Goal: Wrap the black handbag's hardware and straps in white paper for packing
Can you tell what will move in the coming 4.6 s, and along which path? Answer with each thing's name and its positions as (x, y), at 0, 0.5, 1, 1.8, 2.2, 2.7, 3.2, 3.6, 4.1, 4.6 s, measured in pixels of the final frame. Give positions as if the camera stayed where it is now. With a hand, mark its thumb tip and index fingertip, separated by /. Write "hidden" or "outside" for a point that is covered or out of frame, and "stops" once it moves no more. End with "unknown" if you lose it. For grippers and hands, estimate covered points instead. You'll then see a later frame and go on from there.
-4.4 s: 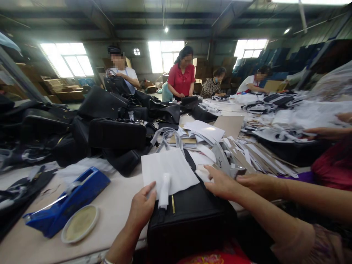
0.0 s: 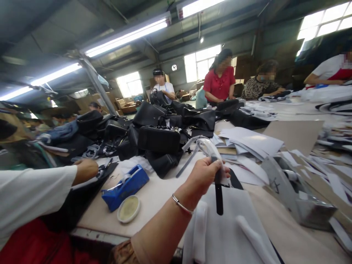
black strap in translucent sleeve: (215, 158) (217, 154) (215, 149) (231, 158) (226, 152) (232, 167) (231, 170) (230, 177) (219, 180) (221, 179)
left hand: (225, 160)/(224, 163) (223, 156)/(223, 158) (217, 150)/(221, 153) (240, 168)/(237, 172) (231, 164)/(230, 170) (233, 185)/(230, 184) (228, 195)/(223, 200) (231, 205)/(230, 211) (223, 199)/(222, 206) (220, 198)/(213, 204)

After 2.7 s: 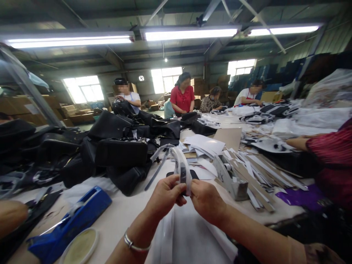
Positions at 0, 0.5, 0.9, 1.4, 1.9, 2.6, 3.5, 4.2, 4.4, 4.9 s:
black strap in translucent sleeve: (183, 169) (182, 171) (182, 176) (178, 180) (177, 180) (180, 186) (184, 192) (192, 200) (196, 203) (209, 222)
left hand: (188, 184)/(188, 184) (187, 193)/(184, 199) (188, 202)/(189, 207) (183, 198)/(183, 205) (180, 198)/(176, 206) (183, 205)/(184, 209) (186, 213)/(185, 224) (197, 230)/(200, 239) (189, 218)/(192, 220) (185, 183)/(191, 178)
right hand: (191, 189)/(188, 196) (192, 187)/(188, 191) (183, 193)/(188, 200) (182, 199)/(190, 207) (184, 205)/(188, 214) (183, 208)/(185, 215) (186, 220)/(186, 227) (190, 216)/(202, 223) (193, 220)/(199, 226) (220, 236)/(213, 243)

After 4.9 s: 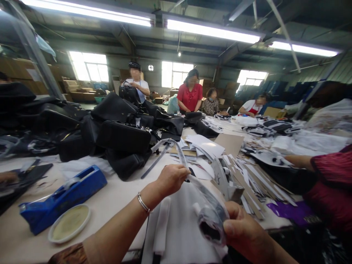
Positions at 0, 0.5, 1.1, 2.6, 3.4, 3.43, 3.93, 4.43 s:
black strap in translucent sleeve: (209, 216) (214, 205) (195, 190) (195, 217) (190, 219) (190, 219) (188, 217) (189, 215)
left hand: (187, 177)/(194, 173) (181, 177)/(180, 182) (193, 196)/(194, 214) (199, 252)/(187, 262) (195, 244)/(190, 262) (195, 245)/(190, 263) (194, 240)/(192, 258) (195, 235)/(189, 253)
right hand: (225, 229)/(215, 235) (224, 211)/(214, 211) (190, 209)/(189, 214) (190, 200)/(188, 197) (188, 188)/(188, 191) (187, 189)/(188, 191) (190, 189)/(188, 191) (189, 190)/(189, 196)

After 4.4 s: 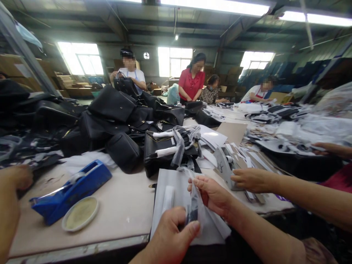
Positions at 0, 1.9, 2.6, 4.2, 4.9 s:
black strap in translucent sleeve: (193, 204) (186, 186) (186, 181) (178, 176) (182, 178)
left hand: (199, 222)/(194, 238) (196, 205)/(191, 217) (187, 195)/(193, 197) unknown
right hand: (192, 180)/(192, 185) (180, 168)/(180, 172) (190, 185)/(194, 189) (180, 191)/(180, 194) (182, 181)/(187, 183)

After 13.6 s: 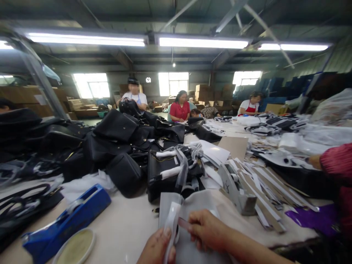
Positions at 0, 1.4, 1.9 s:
white foam wrapping sheet: (190, 211) (173, 224) hidden
right hand: (184, 224)/(191, 234) (175, 235)/(173, 237) unknown

